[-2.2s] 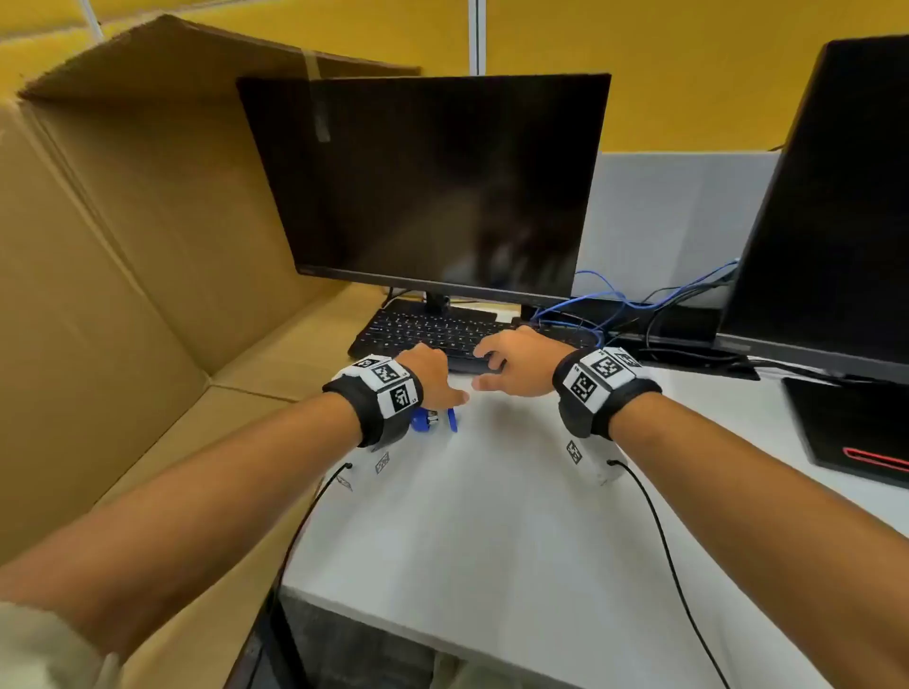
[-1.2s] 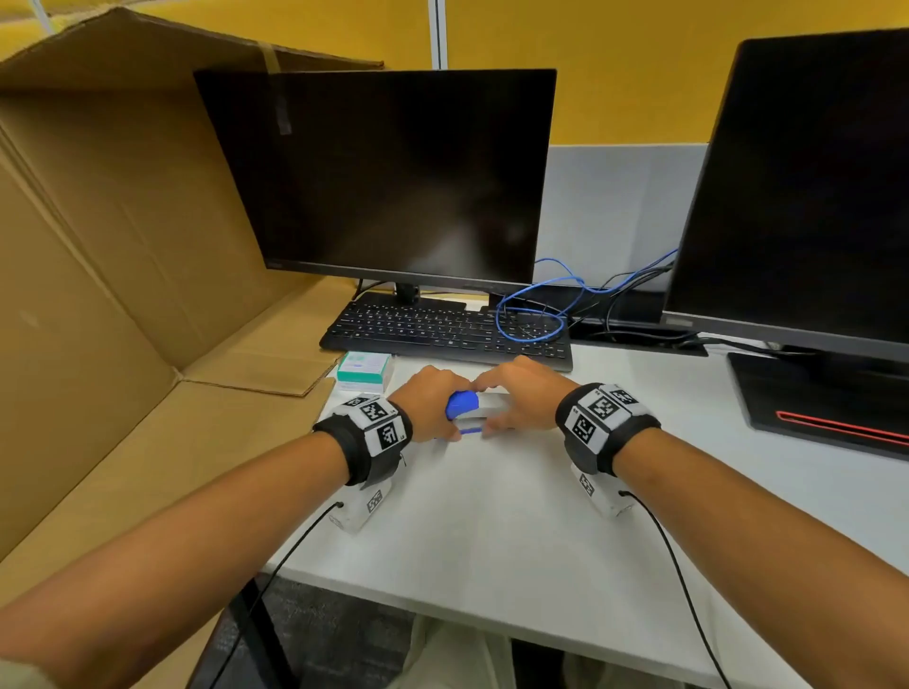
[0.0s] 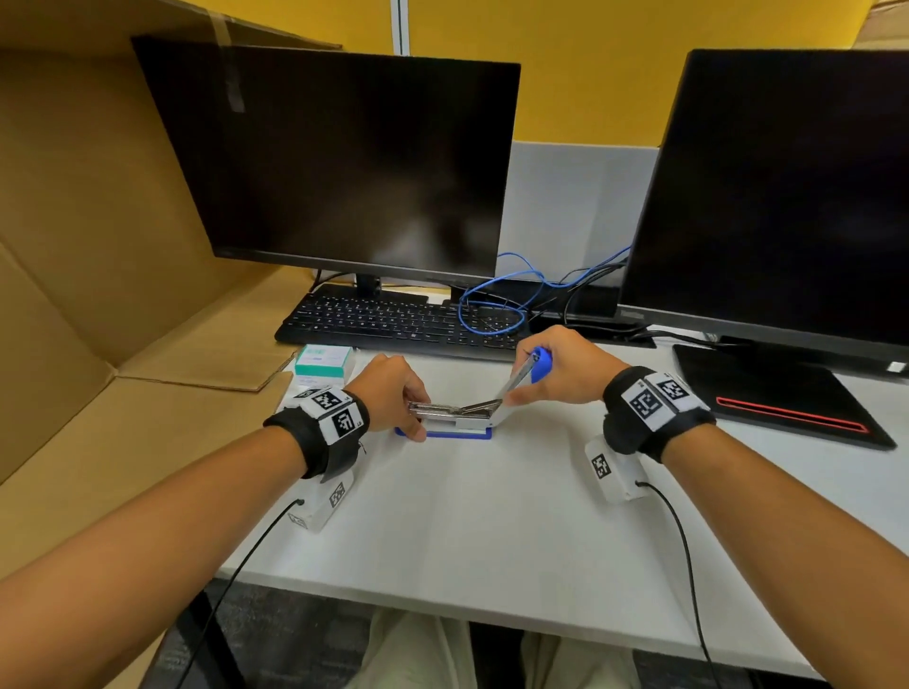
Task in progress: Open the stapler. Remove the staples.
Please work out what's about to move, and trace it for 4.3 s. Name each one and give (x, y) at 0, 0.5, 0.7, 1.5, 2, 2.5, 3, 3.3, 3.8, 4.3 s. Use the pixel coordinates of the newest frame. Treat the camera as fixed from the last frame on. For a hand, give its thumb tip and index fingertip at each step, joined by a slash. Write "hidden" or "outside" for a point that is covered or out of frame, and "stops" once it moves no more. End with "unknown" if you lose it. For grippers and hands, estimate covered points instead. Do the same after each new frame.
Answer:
blue and white stapler: (462, 420) (476, 420) stops
white and teal staple box: (324, 364) (324, 364) (339, 365) (395, 371) (482, 377) stops
left hand: (432, 430)/(430, 408) (431, 434)/(425, 414) (430, 408)/(422, 392) (382, 381)/(390, 355) (472, 399)/(485, 354) (482, 394)/(496, 353) (483, 396)/(480, 364) (479, 394)/(481, 369) (473, 395)/(464, 366) (478, 397)/(474, 342)
right hand: (504, 400)/(521, 383) (532, 437)/(542, 422) (530, 438)/(542, 421) (529, 429)/(539, 419) (529, 431)/(540, 419) (527, 432)/(540, 419) (496, 385)/(489, 362) (496, 384)/(483, 360) (489, 369)/(478, 385) (481, 372)/(486, 368)

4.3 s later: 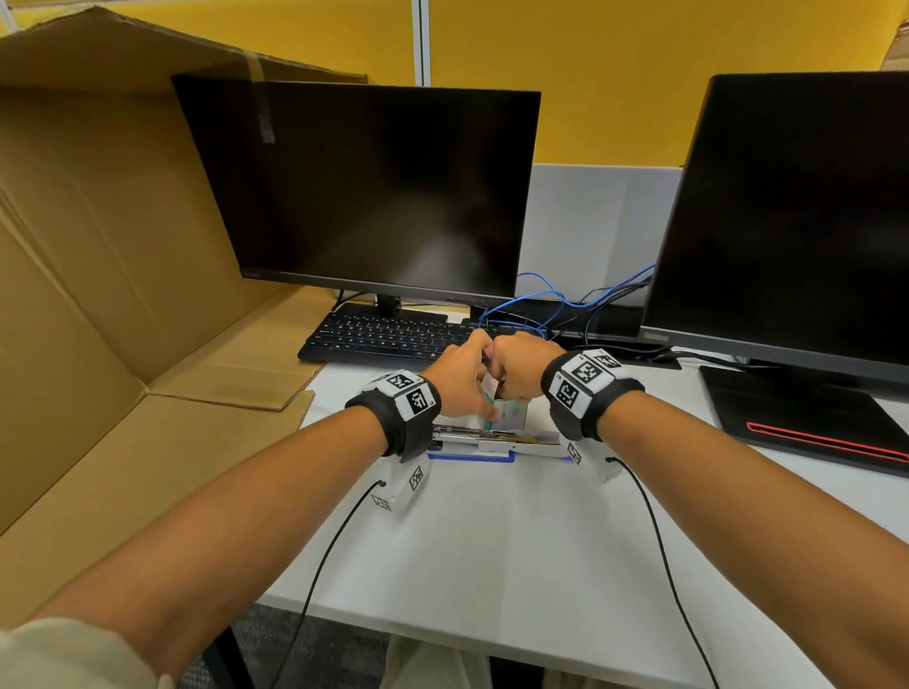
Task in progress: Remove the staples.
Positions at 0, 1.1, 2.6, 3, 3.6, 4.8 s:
left hand: (498, 420)/(494, 363) (489, 413)/(489, 362) (497, 363)/(493, 349) (500, 361)/(498, 357) (493, 362)/(492, 359) (490, 382)/(490, 375)
right hand: (501, 394)/(506, 390) (505, 360)/(503, 359) (494, 370)/(503, 355) (499, 369)/(497, 353) (502, 368)/(496, 352) (506, 353)/(506, 343)

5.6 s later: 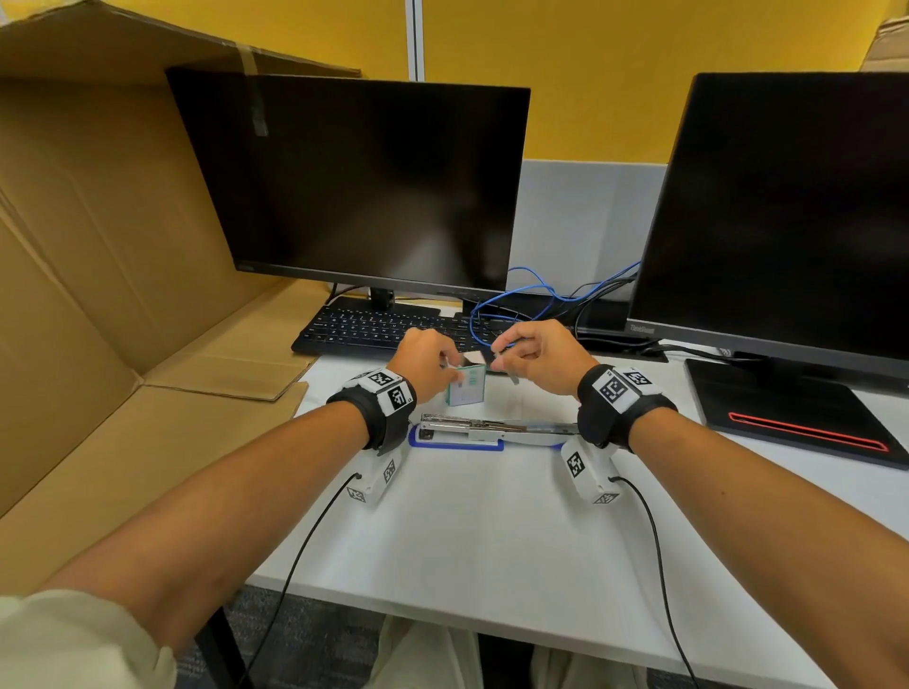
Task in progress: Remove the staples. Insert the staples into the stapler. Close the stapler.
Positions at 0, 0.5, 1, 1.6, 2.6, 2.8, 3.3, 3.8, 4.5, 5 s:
blue and white stapler: (486, 435) (486, 435) (486, 435) (486, 435) (481, 435) (483, 432) (482, 430) (468, 420) (458, 425) (446, 425)
strip of metal staples: (508, 369) (467, 393) (447, 409) (444, 421) hidden hidden hidden hidden hidden hidden
left hand: (465, 375)/(459, 362) (465, 391)/(469, 384) (435, 410)/(442, 400) (436, 423)/(441, 407) (440, 428)/(439, 421) (441, 432)/(439, 422) (442, 433)/(440, 422) (448, 435)/(453, 383) (457, 428)/(440, 420) (450, 431)/(428, 425)
right hand: (499, 364)/(498, 353) (468, 398)/(464, 357) (457, 421)/(458, 409) (450, 435)/(459, 418) (524, 447)/(532, 430) (528, 442)/(540, 424) (521, 411)/(520, 372) (479, 413)/(486, 376) (448, 425)/(459, 402) (438, 372)/(464, 353)

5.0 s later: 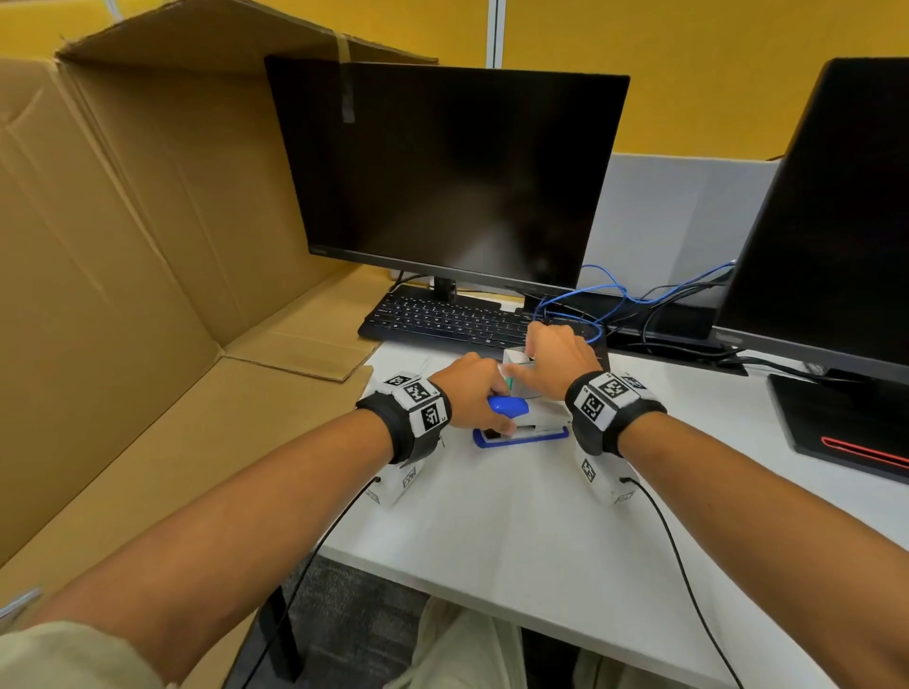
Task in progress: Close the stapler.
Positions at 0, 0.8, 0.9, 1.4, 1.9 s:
blue and white stapler: (520, 420) (430, 395) stops
white and teal staple box: (517, 369) (487, 372) (479, 371) (457, 368) (457, 367)
left hand: (516, 427)/(493, 419) (430, 391)/(412, 366) (434, 391)/(416, 364) (444, 381)/(422, 359) (446, 380)/(419, 362)
right hand: (504, 367)/(532, 349) (490, 364)/(490, 339) (482, 363)/(481, 338) (458, 361)/(455, 334) (466, 363)/(454, 335)

